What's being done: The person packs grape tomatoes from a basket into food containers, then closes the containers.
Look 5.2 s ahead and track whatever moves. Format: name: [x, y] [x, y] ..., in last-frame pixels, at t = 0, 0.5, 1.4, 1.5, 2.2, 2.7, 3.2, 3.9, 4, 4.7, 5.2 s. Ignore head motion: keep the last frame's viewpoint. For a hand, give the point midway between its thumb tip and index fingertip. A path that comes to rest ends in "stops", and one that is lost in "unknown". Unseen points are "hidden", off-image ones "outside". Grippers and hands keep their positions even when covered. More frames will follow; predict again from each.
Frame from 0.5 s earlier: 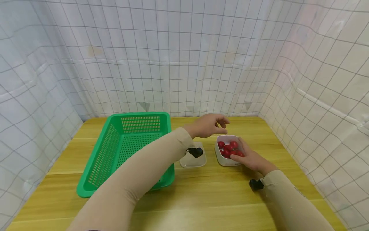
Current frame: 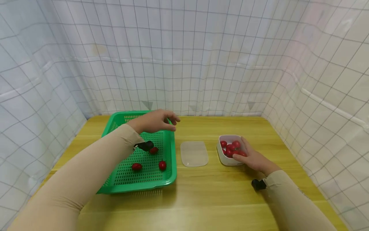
red grape tomato: [153, 150] [153, 150] [155, 150] [155, 151] [156, 151] [157, 144] [165, 128] [200, 123] [205, 124] [229, 133] [234, 135]
left hand: [173, 126] [146, 148] [150, 153] [150, 153] [150, 153] [151, 147] [161, 131] [195, 127] [199, 127] [224, 136] [229, 138]

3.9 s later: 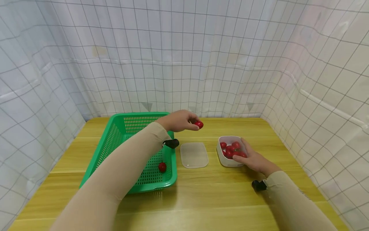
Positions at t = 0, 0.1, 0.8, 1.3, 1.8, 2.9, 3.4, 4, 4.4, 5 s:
red grape tomato: [199, 124] [204, 125] [229, 134] [234, 136] [235, 138] hidden hidden hidden hidden hidden
left hand: [194, 128] [199, 128] [223, 137] [229, 139] [230, 140] [233, 135] [197, 130] [139, 156] [127, 172] [130, 167]

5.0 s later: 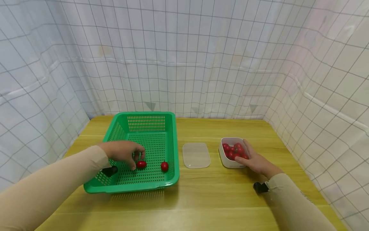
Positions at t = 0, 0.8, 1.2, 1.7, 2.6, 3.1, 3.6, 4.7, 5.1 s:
red grape tomato: [141, 165] [144, 165] [148, 157] [153, 147] [180, 129] [201, 126] [221, 127] [238, 138] [239, 139]
left hand: [133, 166] [138, 168] [142, 161] [148, 151] [175, 133] [196, 129] [216, 130] [232, 141] [235, 141]

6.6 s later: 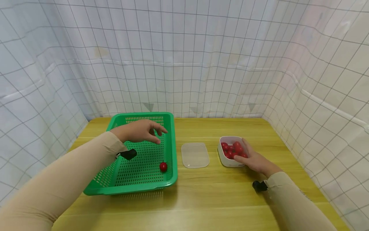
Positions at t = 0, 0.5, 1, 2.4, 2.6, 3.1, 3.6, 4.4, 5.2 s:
red grape tomato: [163, 167] [163, 167] [163, 169] [161, 167] [162, 165] [158, 154] [159, 137] [191, 127] [234, 135]
left hand: [159, 139] [155, 165] [156, 170] [155, 169] [155, 168] [152, 157] [153, 141] [186, 130] [228, 139]

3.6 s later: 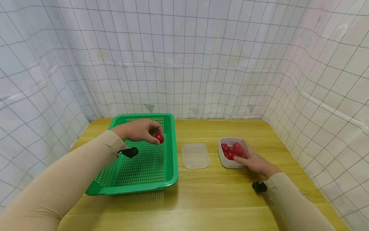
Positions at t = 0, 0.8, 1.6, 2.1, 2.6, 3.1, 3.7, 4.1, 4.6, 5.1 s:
red grape tomato: [160, 138] [192, 128] [234, 135] [238, 140] [238, 140] hidden hidden hidden hidden hidden
left hand: [154, 142] [187, 131] [227, 140] [233, 142] [232, 142] [232, 140] [225, 131] [221, 119] [220, 121] [210, 137]
right hand: [232, 148] [232, 148] [232, 147] [231, 146] [232, 147] [232, 147] [232, 147] [232, 147] [231, 143] [213, 145]

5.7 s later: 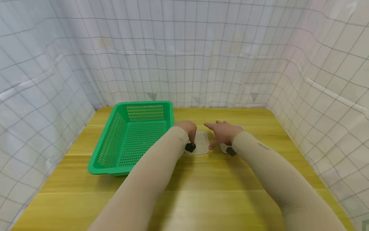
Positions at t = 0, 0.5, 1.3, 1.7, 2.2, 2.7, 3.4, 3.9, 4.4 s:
green plastic basket: [137, 137] [136, 136] [131, 134] [130, 134] [129, 133] stops
left hand: [187, 141] [181, 144] [184, 139] [184, 141] [184, 142] [185, 142] [186, 141] [187, 137] [188, 131]
right hand: [200, 136] [197, 140] [196, 141] [196, 142] [196, 143] [197, 143] [197, 142] [197, 139] [198, 135]

